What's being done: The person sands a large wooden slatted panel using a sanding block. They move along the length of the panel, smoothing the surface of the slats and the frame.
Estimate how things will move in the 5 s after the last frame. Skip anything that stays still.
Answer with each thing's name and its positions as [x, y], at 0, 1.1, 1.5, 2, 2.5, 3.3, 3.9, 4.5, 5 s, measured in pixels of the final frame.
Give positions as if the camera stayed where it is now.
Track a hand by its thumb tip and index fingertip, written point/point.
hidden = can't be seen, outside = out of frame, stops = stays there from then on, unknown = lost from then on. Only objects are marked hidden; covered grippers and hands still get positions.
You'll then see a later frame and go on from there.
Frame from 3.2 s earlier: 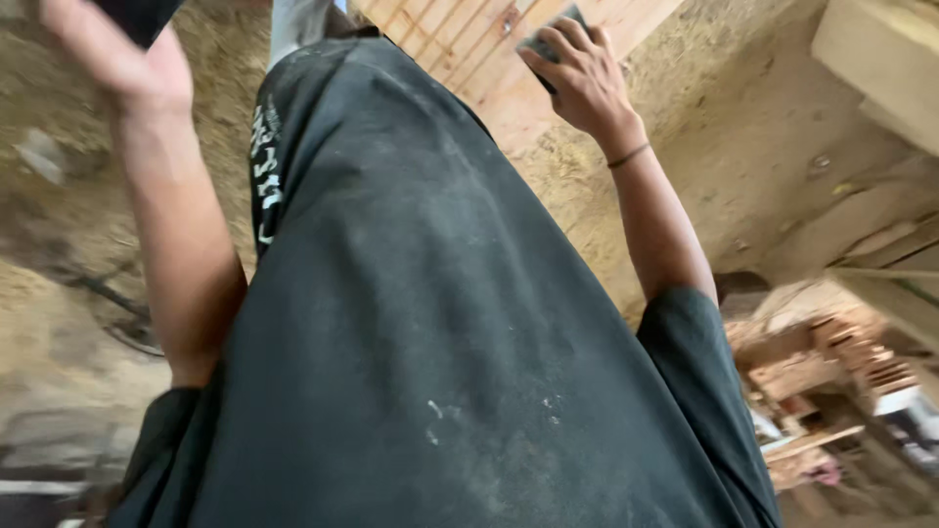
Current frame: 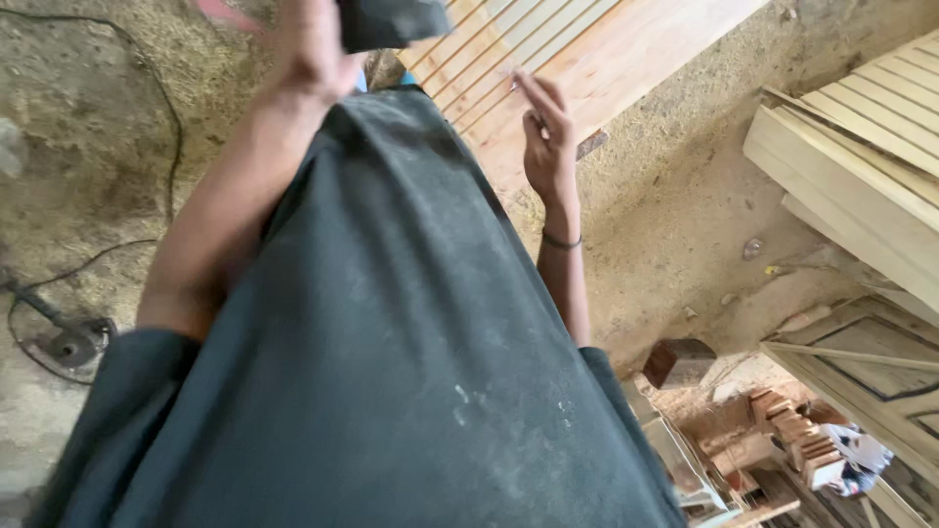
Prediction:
large dark metal putty scraper: hidden outside outside outside outside [323, 56] [320, 129] [333, 134] [327, 132]
small metal putty scraper: [525, 91] outside outside outside outside [574, 47] [545, 51] [547, 47] [551, 43]
right hand: [529, 112]/[514, 77] [461, 31]/outside [404, 32]/outside [431, 14]/outside [401, 2]/outside [566, 50]/[545, 35] [540, 78]/[524, 59] [547, 71]/[523, 65] [554, 66]/[531, 65]

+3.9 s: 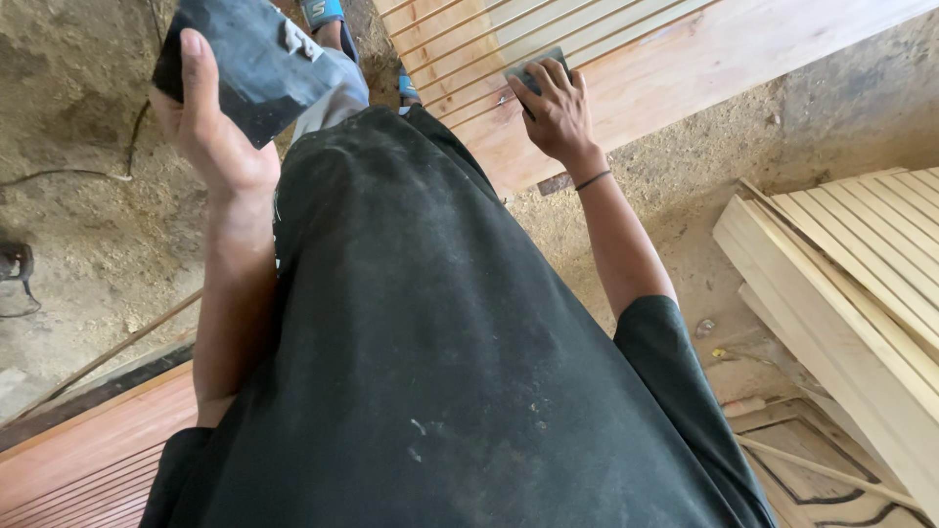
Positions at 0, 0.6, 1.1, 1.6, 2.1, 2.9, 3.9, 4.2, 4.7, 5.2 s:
large dark metal putty scraper: [257, 62] [273, 73] [269, 72] [281, 50] [257, 49] [280, 53] [256, 11] [257, 15] [261, 43] [267, 48]
small metal putty scraper: [536, 78] [538, 75] [542, 71] [502, 92] [545, 90] [535, 94] [513, 101] [529, 100] [542, 83] [524, 64]
left hand: [249, 69]/[200, 53] [262, 83]/[217, 51] [255, 80]/[206, 46] [247, 50]/outside [237, 49]/[189, 14] [251, 65]/[219, 16] [249, 15]/outside [244, 22]/outside [239, 36]/[190, 9] [252, 40]/[201, 15]
right hand: [526, 103]/[514, 80] [534, 98]/[512, 86] [541, 95]/[520, 88] [510, 103]/[495, 93] [540, 109]/[524, 95] [530, 114]/[513, 96] [521, 111]/[506, 99] [534, 106]/[514, 92] [536, 99]/[520, 83] [513, 86]/[499, 65]

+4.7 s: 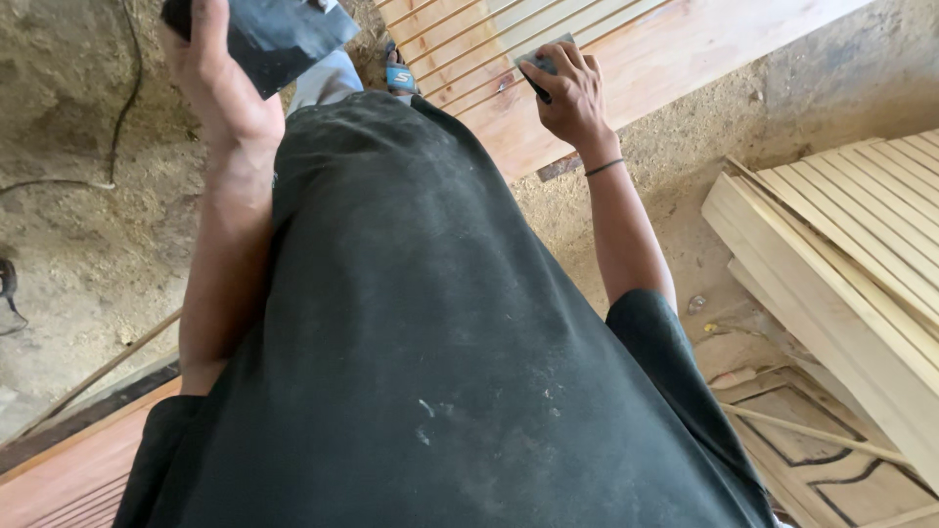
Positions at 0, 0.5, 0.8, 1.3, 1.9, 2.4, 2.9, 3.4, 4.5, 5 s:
large dark metal putty scraper: [279, 32] [286, 37] [287, 35] [268, 34] [276, 19] [285, 21] [278, 20] [282, 15] [312, 20] [291, 11]
small metal putty scraper: [544, 65] [525, 46] [529, 42] [508, 52] [520, 25] [520, 27] [532, 27] [492, 52] [520, 14] [495, 15]
left hand: [255, 26]/outside [268, 30]/[222, 5] [255, 37]/outside [243, 33]/outside [263, 12]/outside [265, 20]/outside [246, 24]/outside [249, 14]/outside [255, 12]/outside [254, 1]/outside
right hand: [539, 82]/[523, 65] [515, 69]/[501, 48] [525, 70]/[507, 56] [510, 64]/[504, 45] [514, 52]/[496, 29] [511, 57]/[494, 27] [534, 50]/[513, 35] [491, 65]/[481, 43] [512, 43]/[492, 18] [503, 32]/[488, 15]

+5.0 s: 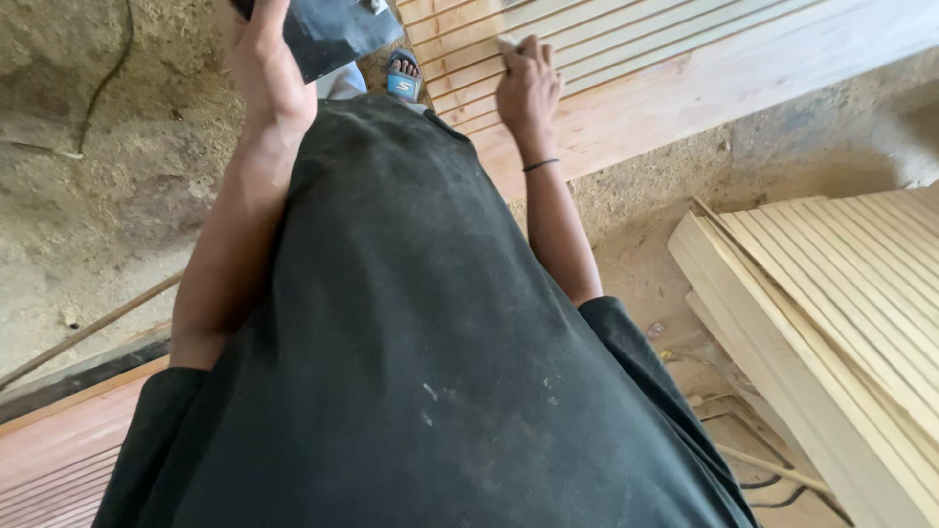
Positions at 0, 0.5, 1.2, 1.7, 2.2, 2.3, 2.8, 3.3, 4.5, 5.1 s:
large dark metal putty scraper: [335, 29] outside outside [293, 0] [293, 39] [304, 44] [349, 50] [313, 37] [336, 14] outside
small metal putty scraper: [509, 51] outside [482, 8] [491, 26] [534, 59] [529, 57] [531, 52] [546, 50] outside outside
left hand: [302, 15]/outside outside outside unknown
right hand: [515, 68]/[502, 50] [501, 43]/outside [479, 69]/[424, 24] [506, 58]/[469, 36] [524, 84]/[509, 50] [522, 81]/[508, 47] [520, 82]/[508, 50] [543, 56]/[533, 34] [505, 14]/outside [489, 43]/outside

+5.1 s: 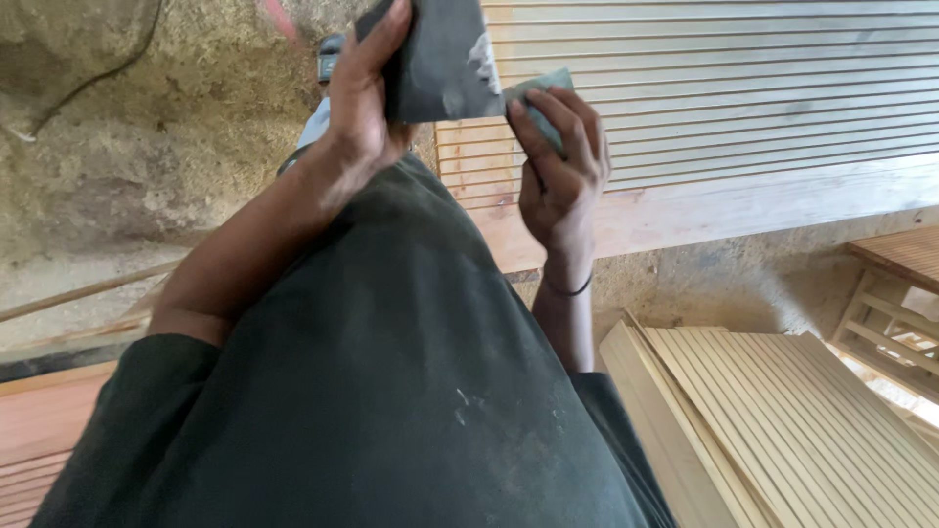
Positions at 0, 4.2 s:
small metal putty scraper: [538, 111] [509, 140]
right hand: [539, 144]/[512, 103] [511, 148]/[509, 136]

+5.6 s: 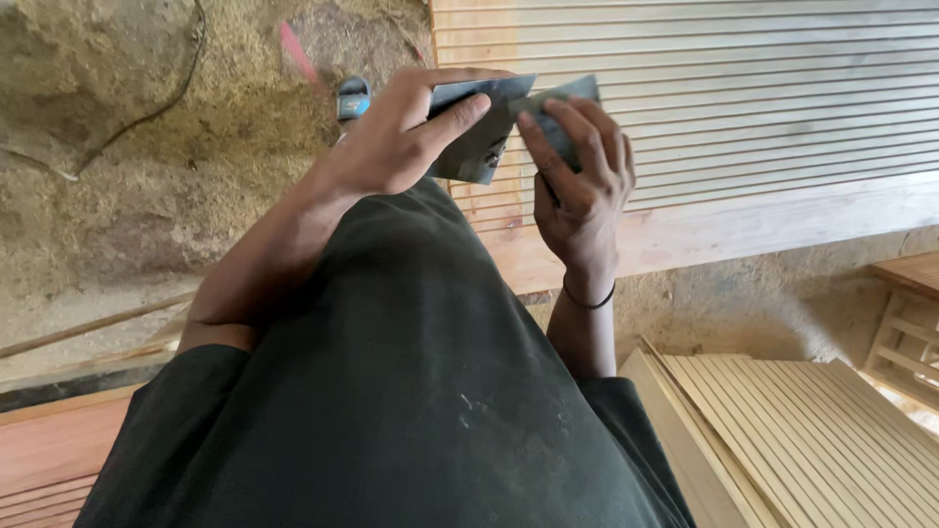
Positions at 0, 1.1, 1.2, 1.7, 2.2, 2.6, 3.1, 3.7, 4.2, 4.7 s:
large dark metal putty scraper: [477, 126] [470, 53] [498, 95] [522, 100] [508, 88] [522, 91] [418, 80] [375, 102] [391, 108] [402, 112]
small metal putty scraper: [558, 120] [613, 161] [625, 170] [601, 139] [607, 145] [584, 143] [579, 158] [542, 151] stops
left hand: [484, 101]/[503, 98] [449, 16]/[473, 20] [481, 50]/[495, 55] [487, 63]/[492, 108] [497, 75]/[475, 110] [511, 81]/[488, 116] [376, 45]/[374, 44] [346, 102]/[339, 79] [352, 81]/[359, 107] [370, 78]/[360, 121]
right hand: [547, 155]/[520, 115] [607, 192]/[619, 150] [612, 194]/[640, 158] [588, 173]/[570, 146] [581, 177]/[567, 139] [566, 173]/[547, 132] [574, 157]/[563, 135] [531, 170]/[524, 142] stops

